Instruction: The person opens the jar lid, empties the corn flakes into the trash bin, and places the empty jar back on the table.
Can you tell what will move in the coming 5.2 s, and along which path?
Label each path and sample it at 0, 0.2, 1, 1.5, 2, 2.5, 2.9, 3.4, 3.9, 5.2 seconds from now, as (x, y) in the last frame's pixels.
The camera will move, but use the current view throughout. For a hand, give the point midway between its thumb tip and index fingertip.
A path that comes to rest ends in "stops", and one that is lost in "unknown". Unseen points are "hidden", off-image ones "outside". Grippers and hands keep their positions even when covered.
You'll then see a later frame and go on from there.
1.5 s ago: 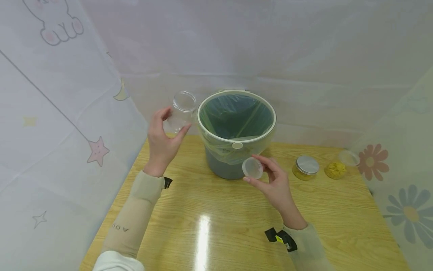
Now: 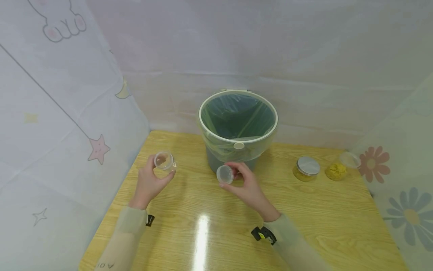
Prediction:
small clear jar: (165, 164) (168, 169) (168, 177) (170, 176) (172, 176) stops
small translucent plastic lid: (225, 175) (220, 176) (210, 182) (201, 182) (199, 183) stops
left hand: (172, 165) (174, 172) (174, 178) (176, 179) (178, 179) (179, 179) (178, 179) (177, 176) (173, 165) (200, 164)
right hand: (227, 176) (223, 178) (213, 183) (206, 182) (204, 183) (204, 186) (205, 185) (205, 181) (208, 179) (237, 173)

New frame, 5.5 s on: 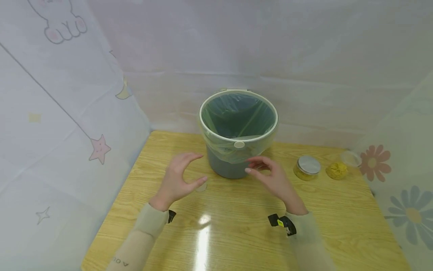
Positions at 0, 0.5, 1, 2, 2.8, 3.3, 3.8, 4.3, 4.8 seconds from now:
wide clear jar of corn flakes: (306, 170) (306, 170) (306, 170) (306, 170) (307, 167) (308, 157) (310, 148) (311, 143) (308, 144)
silver metal lid: (309, 164) (309, 164) (309, 164) (309, 164) (309, 160) (311, 151) (314, 140) (315, 134) (310, 134)
left hand: (208, 168) (219, 175) (229, 183) (233, 187) (233, 186) (232, 186) (232, 185) (233, 183) (233, 180)
right hand: (252, 167) (285, 157) (323, 158) (311, 169) (314, 164) (315, 155) (315, 145) (317, 140) (311, 142)

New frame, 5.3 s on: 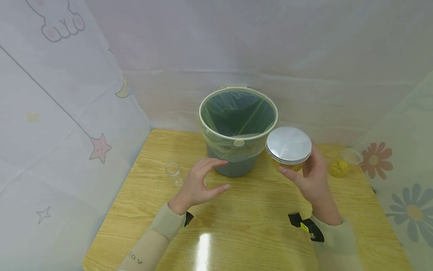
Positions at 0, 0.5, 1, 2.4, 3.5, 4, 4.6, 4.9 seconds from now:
wide clear jar of corn flakes: (288, 154) (267, 166) (248, 177) (235, 191) (233, 186) (233, 185) (234, 181) (235, 177)
silver metal lid: (289, 144) (267, 156) (247, 168) (233, 185) (230, 180) (230, 178) (232, 175) (233, 171)
left hand: (233, 175) (233, 173) (234, 172) (246, 189) (244, 180) (243, 178) (244, 176) (244, 172)
right hand: (292, 152) (272, 165) (253, 176) (234, 190) (231, 184) (232, 182) (233, 178) (235, 173)

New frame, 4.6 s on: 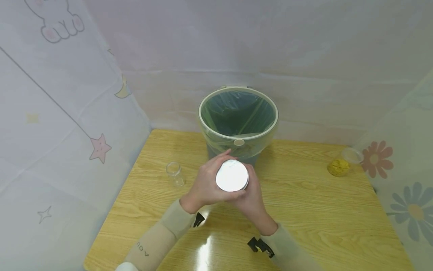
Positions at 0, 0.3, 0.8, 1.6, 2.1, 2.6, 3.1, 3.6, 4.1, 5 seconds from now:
silver metal lid: (232, 175) (233, 171) (237, 171) (240, 174) (239, 172) (240, 172) (239, 174) stops

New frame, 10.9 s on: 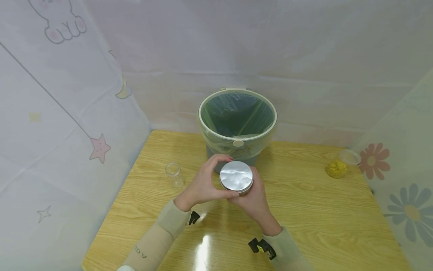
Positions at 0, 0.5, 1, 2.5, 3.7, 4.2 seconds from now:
silver metal lid: (236, 175) (236, 176) (236, 176) (224, 170) (221, 170) (220, 167)
left hand: (239, 178) (238, 178) (240, 177) (229, 172) (228, 169) (229, 166)

